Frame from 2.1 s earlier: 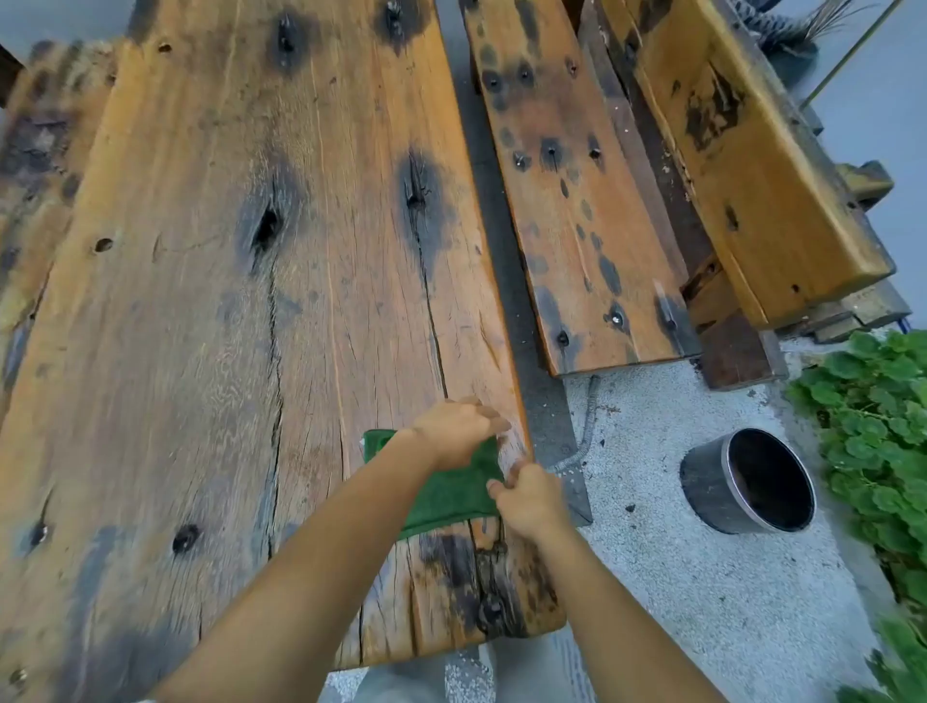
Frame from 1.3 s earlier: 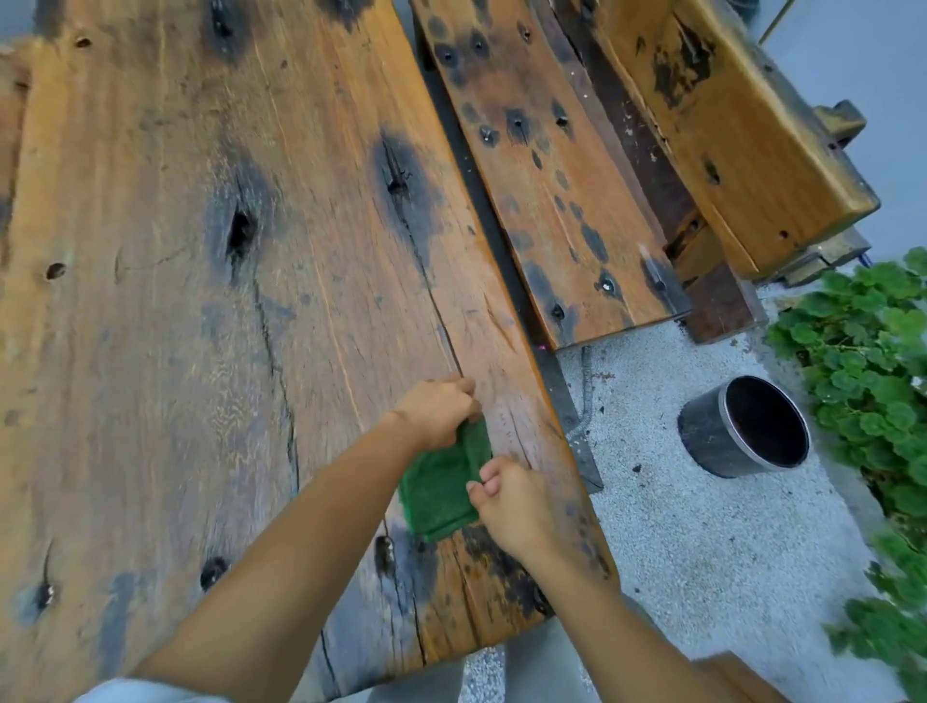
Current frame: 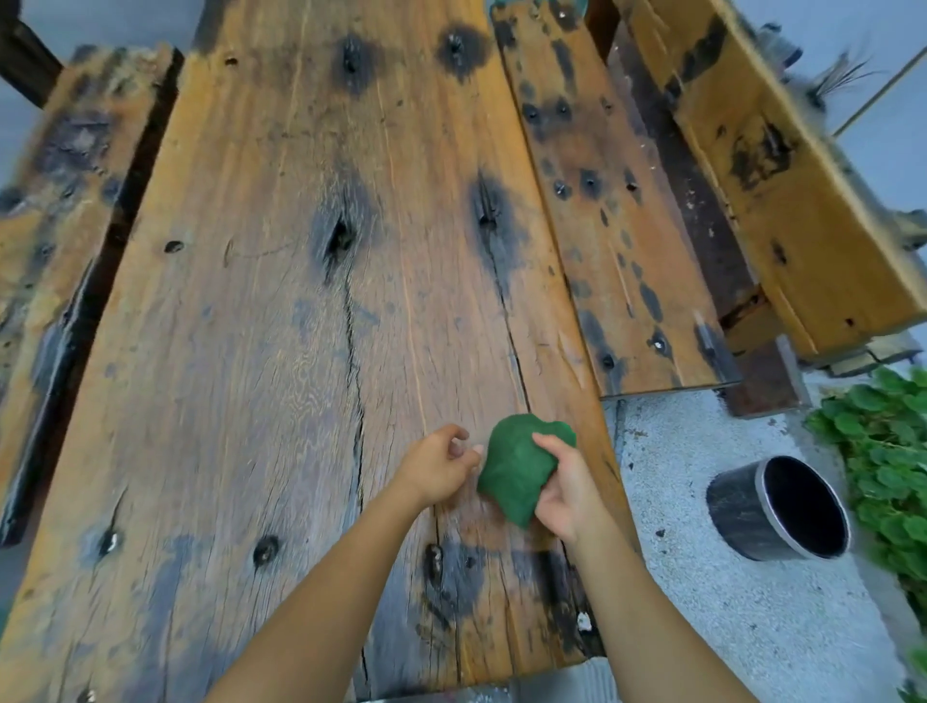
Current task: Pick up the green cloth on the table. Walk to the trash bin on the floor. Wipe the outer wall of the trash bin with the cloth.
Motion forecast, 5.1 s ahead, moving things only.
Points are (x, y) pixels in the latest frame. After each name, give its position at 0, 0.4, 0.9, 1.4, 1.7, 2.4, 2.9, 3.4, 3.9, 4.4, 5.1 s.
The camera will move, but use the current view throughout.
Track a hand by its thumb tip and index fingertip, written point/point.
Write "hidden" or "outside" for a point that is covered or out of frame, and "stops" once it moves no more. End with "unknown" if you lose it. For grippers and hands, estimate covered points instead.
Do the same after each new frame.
green cloth: (519, 464) (727, 440) outside outside outside (867, 588) (893, 552) (887, 535) (826, 539) (823, 550) (846, 527)
black trash bin with silver rim: (778, 509) (778, 509) (778, 509) (778, 509) (778, 509) (778, 509) (806, 505) (801, 500) stops
left hand: (477, 446)/(466, 436) (681, 438)/(664, 423) outside outside outside/(920, 570) (787, 534)/(775, 526) (853, 496)/(844, 498) (857, 489)/(850, 491) (859, 481)/(852, 485) stops
right hand: (527, 439)/(518, 437) (769, 442)/(731, 425) outside outside outside (890, 595)/(883, 584) (915, 550)/(909, 550) (894, 525)/(887, 525) (829, 530)/(826, 528) (839, 545)/(837, 540) (844, 519)/(843, 517)

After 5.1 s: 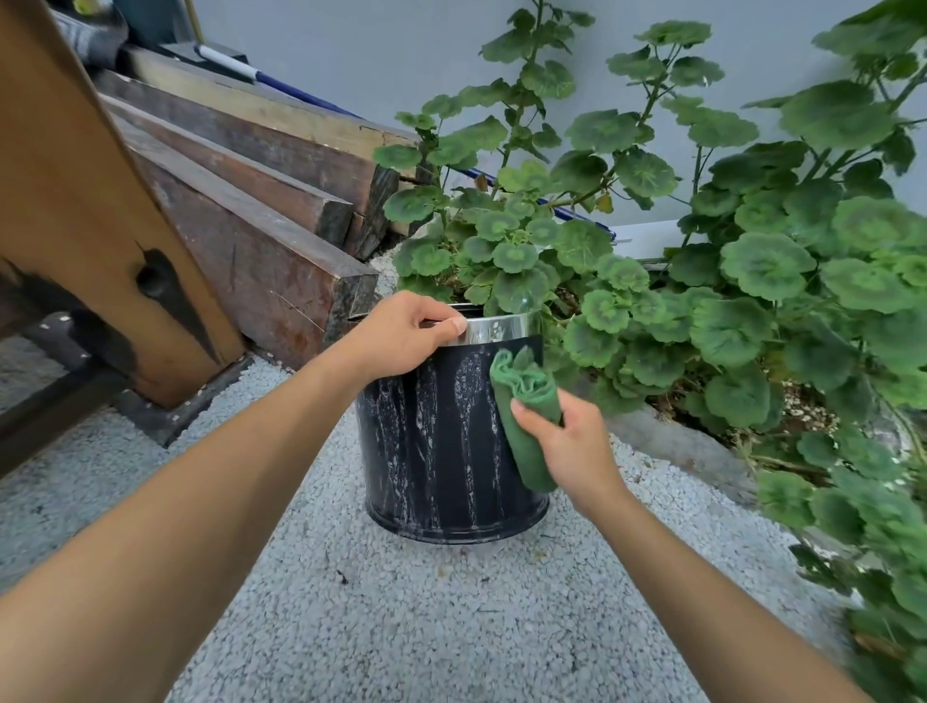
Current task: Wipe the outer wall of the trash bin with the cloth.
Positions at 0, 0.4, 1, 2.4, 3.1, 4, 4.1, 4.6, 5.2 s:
green cloth: (526, 413) (503, 531) (523, 344) (431, 388) (483, 396) (414, 545) (428, 552) (501, 532) (570, 425)
black trash bin with silver rim: (450, 426) (451, 422) (449, 426) (442, 429) (426, 429) (440, 426) (442, 424) (437, 458) (423, 461)
left hand: (462, 318)/(466, 338) (465, 315)/(464, 342) (455, 325)/(439, 358) (402, 321)/(415, 318) (387, 329)/(403, 324) (369, 338)/(388, 340) (370, 344)/(388, 347) (366, 423)/(363, 429) (425, 376)/(401, 389)
right hand: (513, 403)/(508, 400) (494, 531)/(489, 534) (511, 331)/(510, 334) (434, 408)/(437, 399) (494, 357)/(489, 370) (415, 552)/(425, 564) (420, 523)/(430, 530) (488, 508)/(503, 512) (585, 415)/(565, 405)

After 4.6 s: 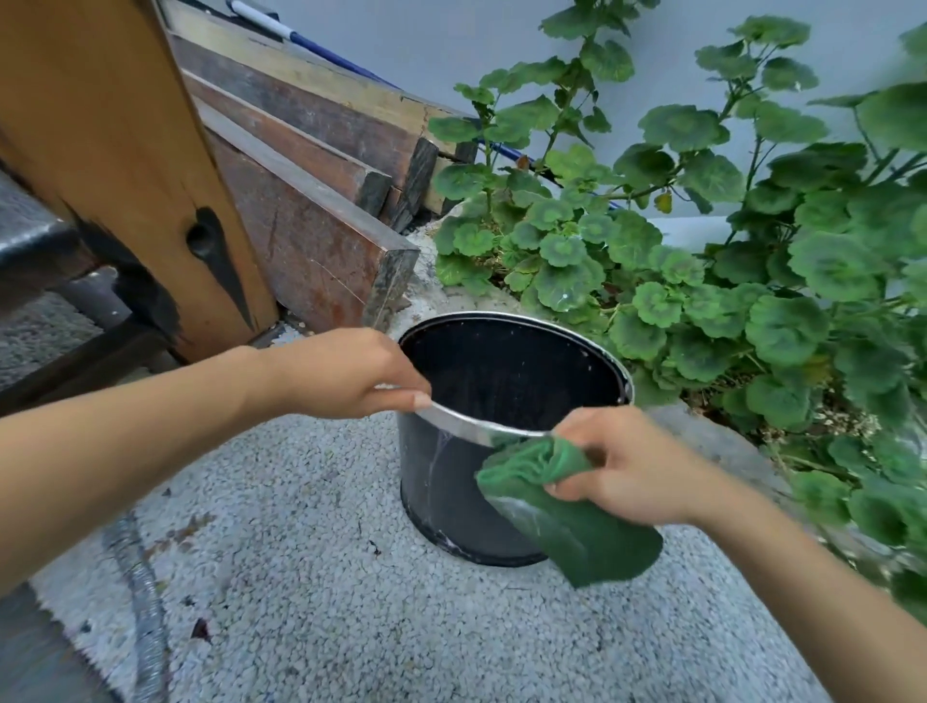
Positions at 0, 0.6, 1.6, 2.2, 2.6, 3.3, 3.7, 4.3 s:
green cloth: (565, 510) (629, 411) (496, 449) (564, 370) (463, 365) (518, 400) (430, 369) (465, 545)
black trash bin with silver rim: (500, 435) (488, 437) (481, 402) (466, 410) (466, 414) (453, 425) stops
left hand: (428, 396)/(419, 402) (495, 352)/(465, 364) (480, 287)/(456, 308) (425, 288)/(425, 307) (425, 298)/(443, 310) (415, 309)/(440, 313) (412, 313)/(436, 312) (428, 321)/(445, 319)
right hand: (552, 486)/(567, 492) (645, 402)/(626, 391) (495, 467)/(499, 474) (568, 341)/(561, 327) (463, 384)/(463, 383) (534, 361)/(524, 345) (438, 392)/(430, 379) (450, 506)/(437, 508)

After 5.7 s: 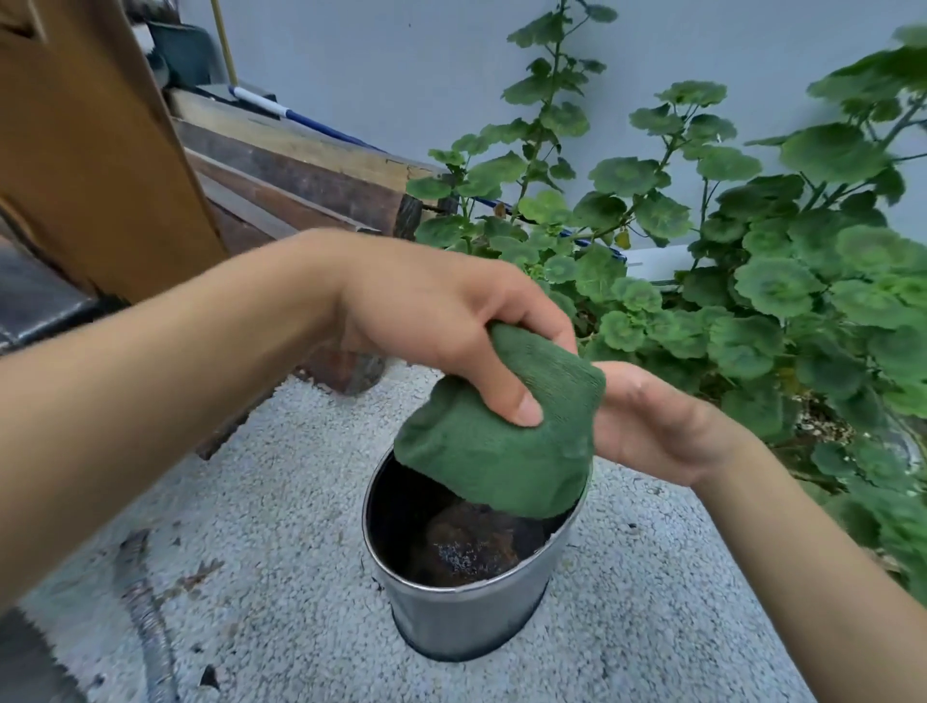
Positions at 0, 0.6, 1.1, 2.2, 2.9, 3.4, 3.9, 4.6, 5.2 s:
green cloth: (504, 429) (584, 423) (591, 414) (494, 415) (523, 536) (479, 371) (512, 547) (504, 405) (543, 549)
black trash bin with silver rim: (466, 558) (466, 558) (500, 535) (417, 495) (403, 481) (406, 507) (407, 493) (438, 514) (429, 494)
left hand: (524, 409)/(540, 398) (373, 582)/(391, 550) (367, 549)/(370, 559) (431, 354)/(401, 375) (422, 340)/(394, 362) (418, 361)/(398, 386) (419, 354)/(408, 379) (450, 375)/(461, 386) (426, 367)/(420, 390)
right hand: (603, 394)/(502, 395) (587, 374)/(555, 385) (601, 366)/(562, 366) (485, 406)/(492, 427) (509, 518)/(507, 526) (463, 335)/(466, 363) (491, 518)/(508, 548) (485, 376)/(499, 403) (530, 515)/(520, 526)

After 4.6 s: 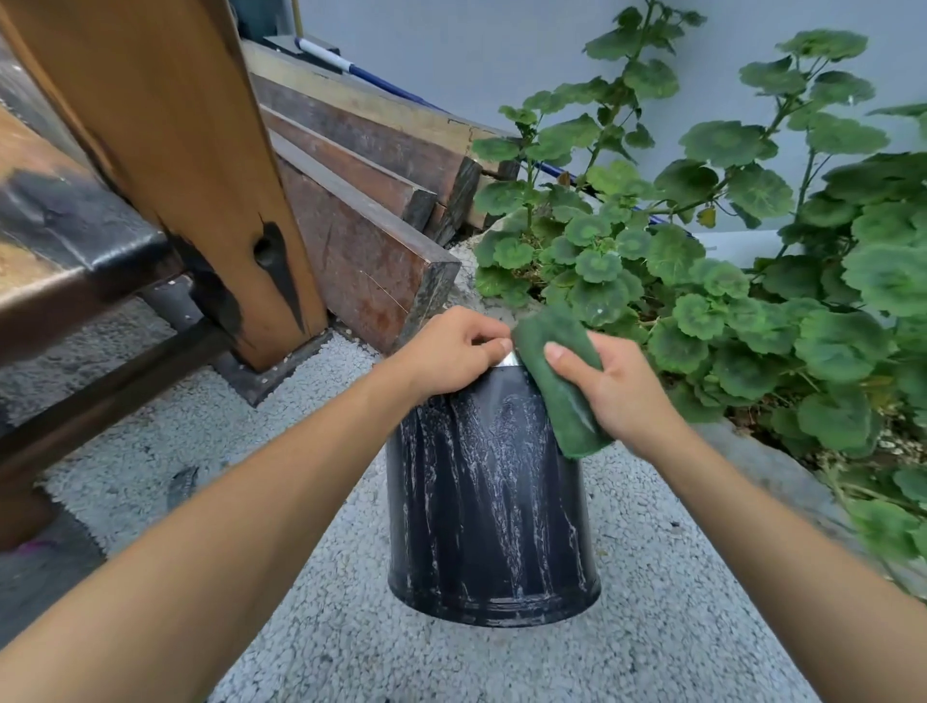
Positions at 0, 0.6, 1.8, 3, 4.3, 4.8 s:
green cloth: (562, 381) (591, 536) (605, 510) (575, 506) (543, 354) (454, 534)
black trash bin with silver rim: (490, 486) (477, 465) (494, 471) (482, 470) (486, 477) (481, 462)
left hand: (505, 344)/(515, 358) (481, 334)/(471, 358) (491, 342)/(521, 348) (462, 349)/(456, 372) (448, 345)/(439, 380) (426, 354)/(421, 379)
right hand: (545, 349)/(557, 379) (582, 499)/(566, 509) (598, 468)/(589, 482) (564, 467)/(559, 487) (525, 331)/(557, 359) (452, 554)/(456, 561)

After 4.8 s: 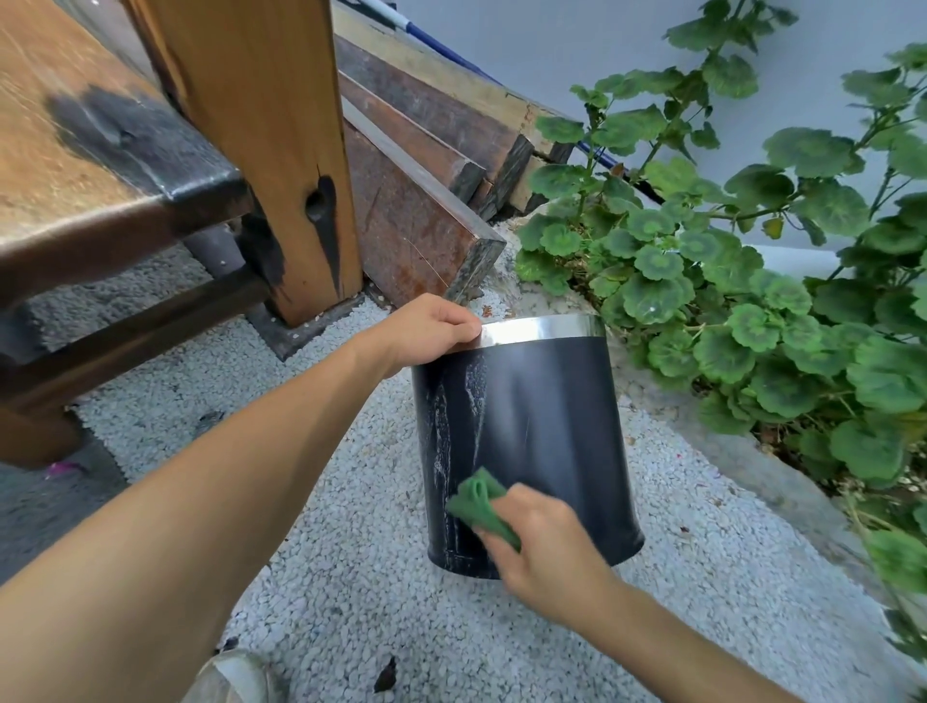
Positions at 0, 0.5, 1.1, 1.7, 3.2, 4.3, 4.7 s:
green cloth: (484, 510) (584, 390) (462, 525) (628, 475) (642, 383) (649, 422) (660, 387)
black trash bin with silver rim: (524, 444) (519, 455) (521, 449) (564, 511) (475, 523) (488, 480) (492, 467)
left hand: (472, 331)/(464, 355) (466, 325)/(481, 335) (478, 334)/(488, 337) (544, 405)/(549, 418) (595, 322)/(612, 438) unknown
right hand: (481, 529)/(483, 536) (572, 347)/(578, 381) (453, 529)/(468, 551) (592, 447)/(592, 461) (661, 403)/(645, 370) (668, 383)/(647, 376) (692, 351)/(671, 345)

